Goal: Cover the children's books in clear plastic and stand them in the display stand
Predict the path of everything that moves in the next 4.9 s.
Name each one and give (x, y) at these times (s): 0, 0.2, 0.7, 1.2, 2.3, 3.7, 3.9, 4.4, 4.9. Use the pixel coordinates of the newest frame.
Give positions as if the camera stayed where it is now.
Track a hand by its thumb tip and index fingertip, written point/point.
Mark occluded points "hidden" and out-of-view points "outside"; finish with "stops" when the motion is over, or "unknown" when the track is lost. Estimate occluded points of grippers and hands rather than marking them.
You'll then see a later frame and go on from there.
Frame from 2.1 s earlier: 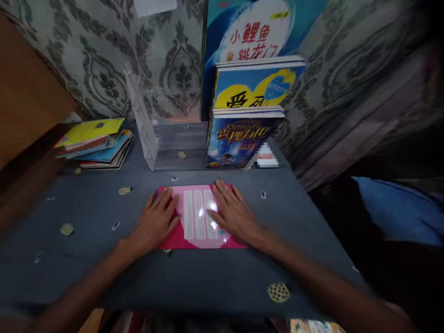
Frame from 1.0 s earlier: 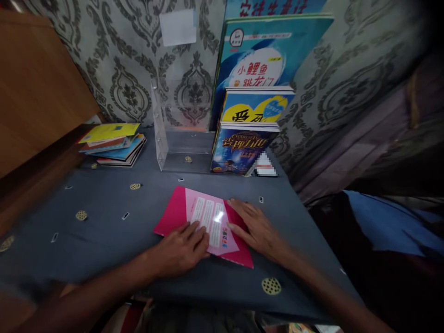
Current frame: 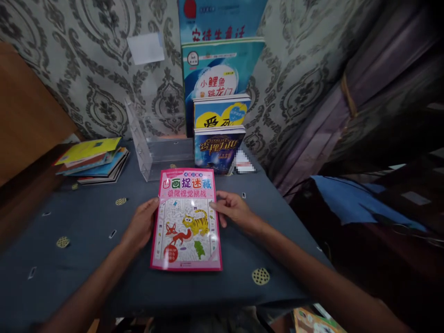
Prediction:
left hand: (165, 198)/(166, 206) (161, 208)/(157, 217) (171, 197)/(175, 191) (173, 196)/(177, 190) (199, 201)/(210, 196) (208, 209)/(209, 203) (211, 211)/(205, 202) (208, 208)/(205, 207) (208, 210)/(204, 207)
right hand: (207, 205)/(205, 203) (203, 210)/(208, 211) (178, 202)/(170, 199) (201, 196)/(195, 190) (215, 201)/(206, 198) (214, 201)/(209, 207) (219, 194)/(213, 199) (224, 190)/(216, 190) (221, 193)/(213, 195)

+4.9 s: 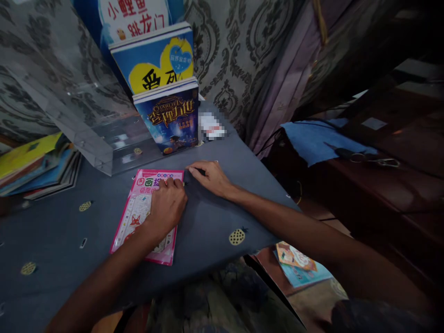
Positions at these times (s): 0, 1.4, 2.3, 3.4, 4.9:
left hand: (179, 189)/(176, 188) (170, 196)/(170, 179) (181, 227)/(184, 215) (181, 229)/(182, 217) (136, 263)/(149, 249)
right hand: (189, 168)/(182, 172) (168, 175)/(164, 167) (172, 182)/(164, 177) (188, 234)/(173, 202) (197, 238)/(181, 229)

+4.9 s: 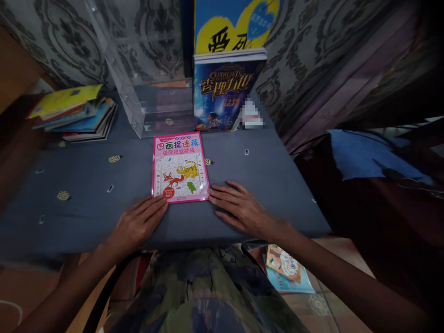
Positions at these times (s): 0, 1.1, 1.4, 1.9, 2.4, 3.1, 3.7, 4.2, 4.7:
pink children's picture book: (179, 166) (179, 166) (180, 161) (178, 162) (186, 176) (189, 169) stops
left hand: (158, 215)/(171, 207) (164, 173)/(162, 169) (159, 178)/(158, 167) (152, 151)/(155, 150) (158, 158)/(167, 157) (197, 149)/(204, 144) (199, 149)/(207, 143) (203, 159)/(215, 157) (210, 206)/(218, 198)
right hand: (217, 211)/(203, 200) (205, 198)/(201, 196) (208, 190)/(215, 154) (216, 148)/(203, 143) (212, 161)/(198, 158) (209, 161)/(198, 156) (210, 146)/(201, 142) (210, 149)/(203, 144) (209, 150)/(203, 143)

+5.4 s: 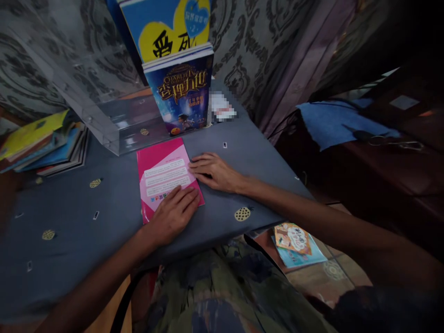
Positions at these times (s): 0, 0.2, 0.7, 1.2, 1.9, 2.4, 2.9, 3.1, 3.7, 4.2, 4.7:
left hand: (192, 207)/(201, 200) (193, 204)/(200, 198) (195, 203)/(200, 199) (186, 212)/(199, 203) (145, 228)/(156, 217) (150, 189)/(152, 181) (154, 164)/(153, 154) stops
right hand: (194, 175)/(186, 174) (203, 191)/(193, 190) (210, 203)/(196, 201) (209, 208)/(199, 206) (210, 208)/(197, 206) (193, 193)/(190, 196) (163, 163)/(159, 149) (173, 158)/(173, 142) unknown

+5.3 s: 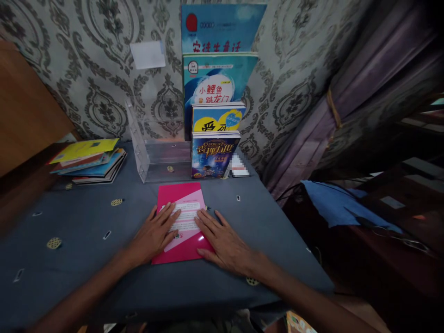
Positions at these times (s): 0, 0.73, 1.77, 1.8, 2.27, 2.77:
pink children's picture book: (182, 221) (186, 261) (182, 192) (182, 190) (172, 179) (171, 174)
left hand: (176, 231)/(181, 212) (176, 270)/(185, 243) (153, 184)/(160, 190) (153, 184)/(160, 190) (147, 164)/(164, 168) (151, 169)/(156, 166)
right hand: (196, 252)/(192, 220) (219, 296)/(194, 267) (202, 187)/(204, 198) (201, 186)/(202, 196) (183, 177)/(185, 178) (184, 174)/(187, 170)

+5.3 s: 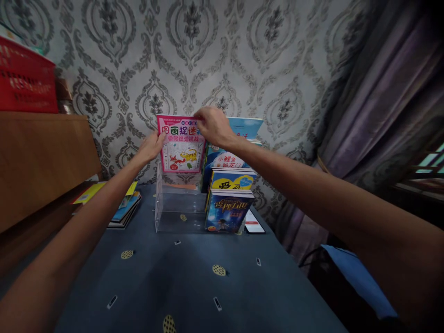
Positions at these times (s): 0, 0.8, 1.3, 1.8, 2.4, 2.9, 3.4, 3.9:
right hand: (198, 120)/(193, 118) (197, 121)/(194, 123) (201, 122)/(197, 123) (202, 128)/(196, 128) (205, 160)/(196, 159) (209, 223)/(201, 222) (208, 245)/(205, 247) (213, 246)/(207, 247)

